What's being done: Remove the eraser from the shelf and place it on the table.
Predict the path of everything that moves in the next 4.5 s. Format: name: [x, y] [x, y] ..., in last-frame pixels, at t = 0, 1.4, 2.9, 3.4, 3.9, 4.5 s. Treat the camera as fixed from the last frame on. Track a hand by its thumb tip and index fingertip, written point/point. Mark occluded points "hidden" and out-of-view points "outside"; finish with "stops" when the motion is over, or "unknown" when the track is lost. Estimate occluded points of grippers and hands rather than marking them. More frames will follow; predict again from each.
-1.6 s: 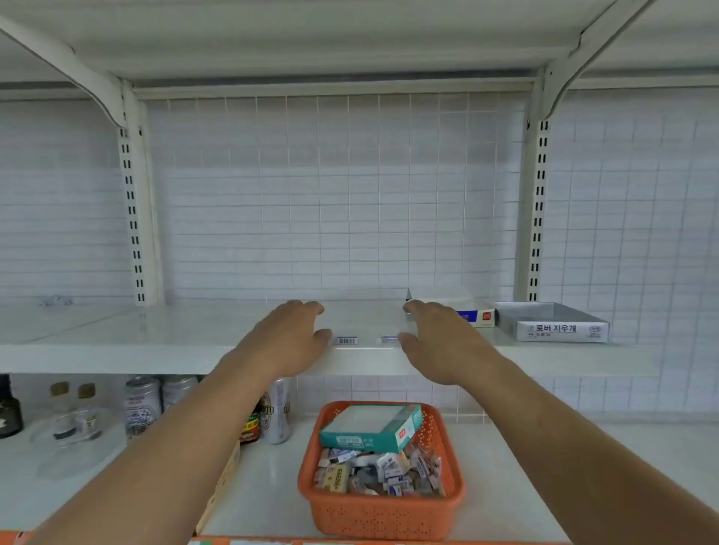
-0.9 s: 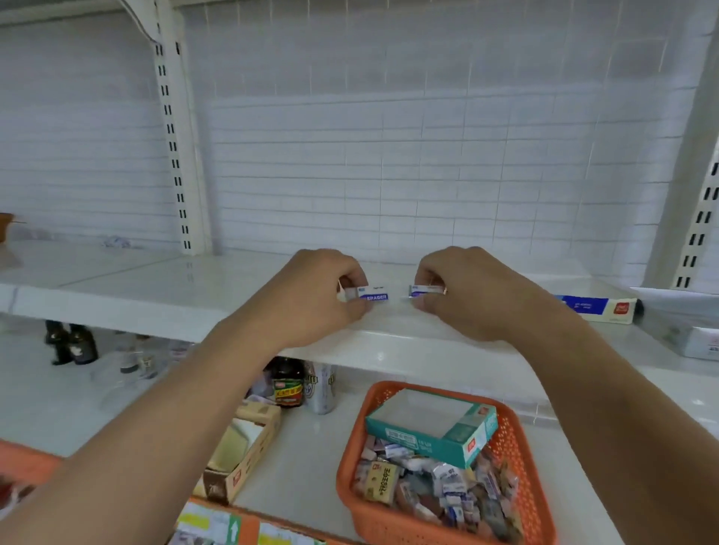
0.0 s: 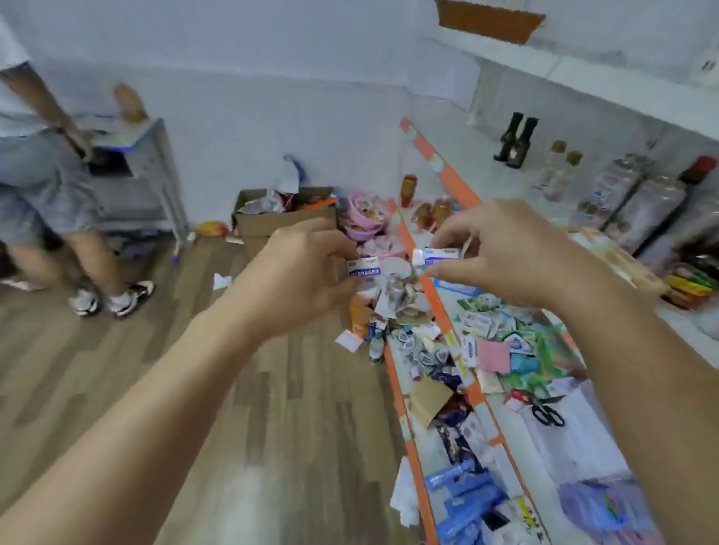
white and blue eraser: [436, 257] outside hidden hidden hidden hidden
right hand: [425, 268]/[432, 261] outside unknown

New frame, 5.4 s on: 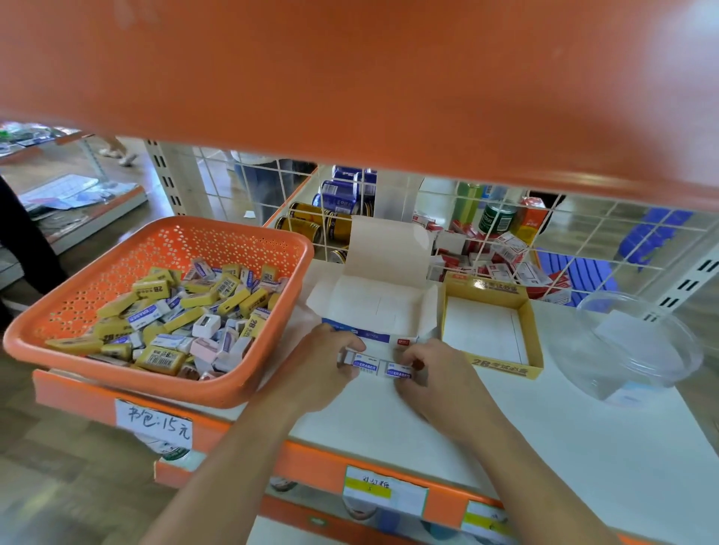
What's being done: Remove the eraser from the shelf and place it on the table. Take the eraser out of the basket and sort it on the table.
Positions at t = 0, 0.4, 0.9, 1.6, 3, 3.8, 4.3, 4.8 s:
white and blue eraser: hidden hidden hidden hidden [352, 392] [354, 399] [355, 398] [360, 376]
left hand: [360, 363]/[366, 343] [363, 331]/[372, 291] [154, 321]/[163, 308] [182, 341]/[165, 332] [361, 394]/[363, 388] [359, 398]/[376, 380] [358, 374]/[343, 373] [362, 370]/[359, 335]
right hand: [398, 373]/[394, 361] [391, 332]/[387, 304] [222, 307]/[210, 287] [207, 306]/[200, 293] [403, 404]/[405, 394] [402, 392]/[407, 390] [405, 394]/[406, 393] [403, 387]/[405, 385]

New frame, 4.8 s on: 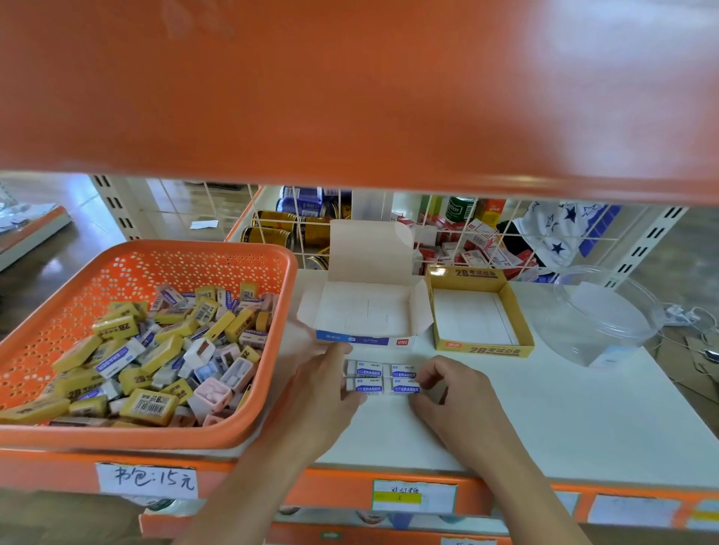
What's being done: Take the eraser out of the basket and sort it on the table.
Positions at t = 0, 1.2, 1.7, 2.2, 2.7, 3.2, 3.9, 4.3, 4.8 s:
yellow 2B eraser: hidden hidden hidden hidden [307, 317] [478, 389] [481, 381] [486, 386] [465, 367]
small white eraser: hidden hidden hidden hidden [372, 323] [543, 392] [554, 377] stops
left hand: [368, 378]/[359, 343] [383, 384]/[374, 335] [150, 366]/[154, 355] [171, 387]/[154, 379] [313, 305]/[324, 298] [495, 386]/[495, 379] [487, 378]/[484, 350] [484, 372]/[489, 370] [434, 331]/[442, 326]
right hand: [411, 388]/[414, 386] [408, 361]/[407, 328] [201, 356]/[194, 344] [188, 355]/[191, 355] [375, 317]/[356, 312] [540, 397]/[536, 383] [572, 388]/[548, 360] [496, 389]/[478, 366] [474, 372]/[458, 352]

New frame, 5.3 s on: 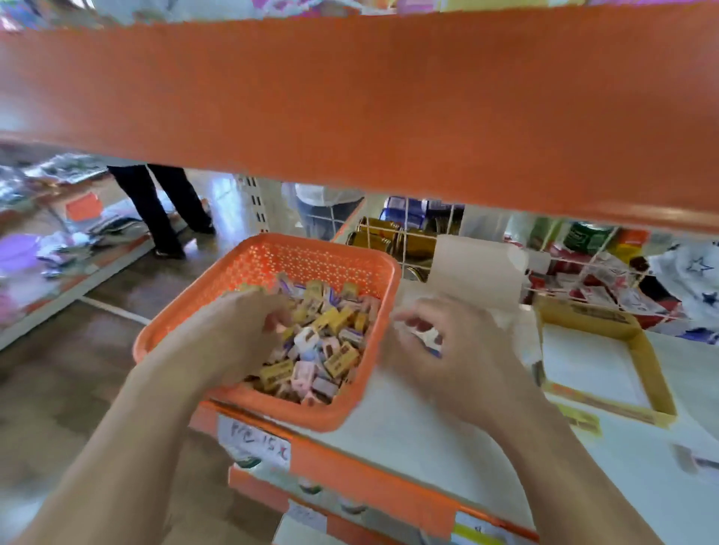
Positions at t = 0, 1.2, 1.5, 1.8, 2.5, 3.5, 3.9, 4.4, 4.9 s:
yellow 2B eraser: hidden [423, 325] [594, 421] [636, 480] [623, 464] [619, 433] stops
small pale pink eraser: hidden [484, 327] [629, 436] outside outside outside stops
left hand: [281, 324]/[295, 315] [411, 331]/[411, 321] [598, 416]/[579, 403] [637, 475]/[614, 468] [641, 471]/[627, 458] [590, 417]/[571, 392] [371, 309]/[380, 289] [269, 352]/[266, 327] [297, 345]/[279, 328]
right hand: [400, 327]/[379, 315] [478, 316]/[468, 321] [627, 445]/[626, 437] outside outside [654, 429]/[616, 398] [431, 324]/[413, 292] [341, 352]/[331, 348] [339, 354]/[330, 351]

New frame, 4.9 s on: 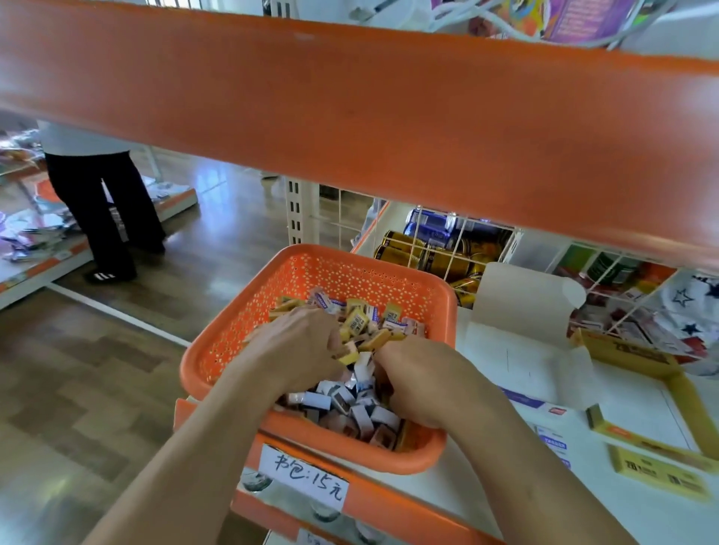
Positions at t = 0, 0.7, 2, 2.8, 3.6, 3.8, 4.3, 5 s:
yellow 2B eraser: [347, 353] [340, 334] [637, 516] [652, 493] [643, 487] [644, 488] [647, 489] [651, 489]
yellow 2B eraser: [376, 340] [387, 361] [691, 541] [690, 507] [686, 502] stops
left hand: [350, 371]/[328, 350] [358, 352]/[341, 332] [676, 536]/[653, 497] [676, 501]/[659, 455] [679, 497]/[647, 433] [679, 497]/[647, 433] [617, 408]/[604, 350] [323, 380]/[319, 344]
right hand: [398, 384]/[387, 380] [381, 374]/[372, 346] outside/[672, 489] [704, 513]/[698, 464] [696, 507]/[674, 456] [693, 513]/[671, 457] [602, 424]/[588, 372] [361, 367]/[350, 353]

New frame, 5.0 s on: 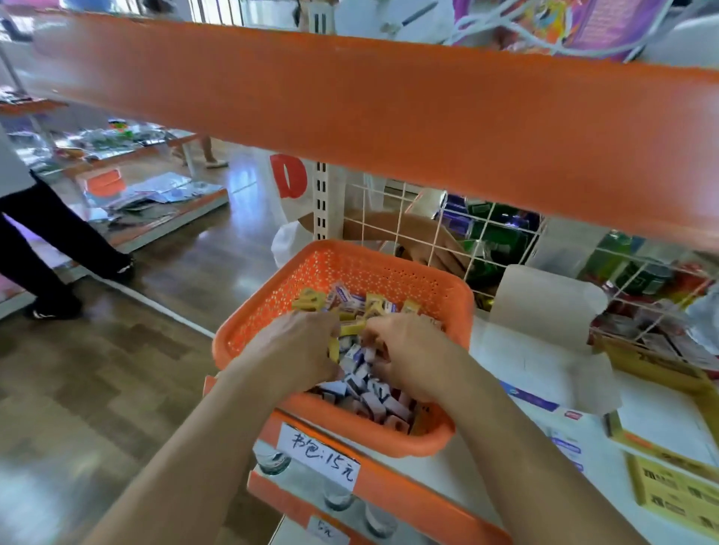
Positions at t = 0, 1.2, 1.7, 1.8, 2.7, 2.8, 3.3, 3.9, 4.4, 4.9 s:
yellow 2B eraser: [334, 348] [661, 504] outside outside outside outside outside stops
left hand: [341, 365]/[338, 333] [681, 526]/[709, 514] outside outside outside outside outside [495, 387]/[488, 370] [363, 348]/[361, 326] [388, 325]/[374, 330]
right hand: [377, 356]/[368, 343] [713, 535]/outside outside outside outside outside outside [523, 393]/[509, 353] [409, 342]/[389, 326] [419, 298]/[410, 288]

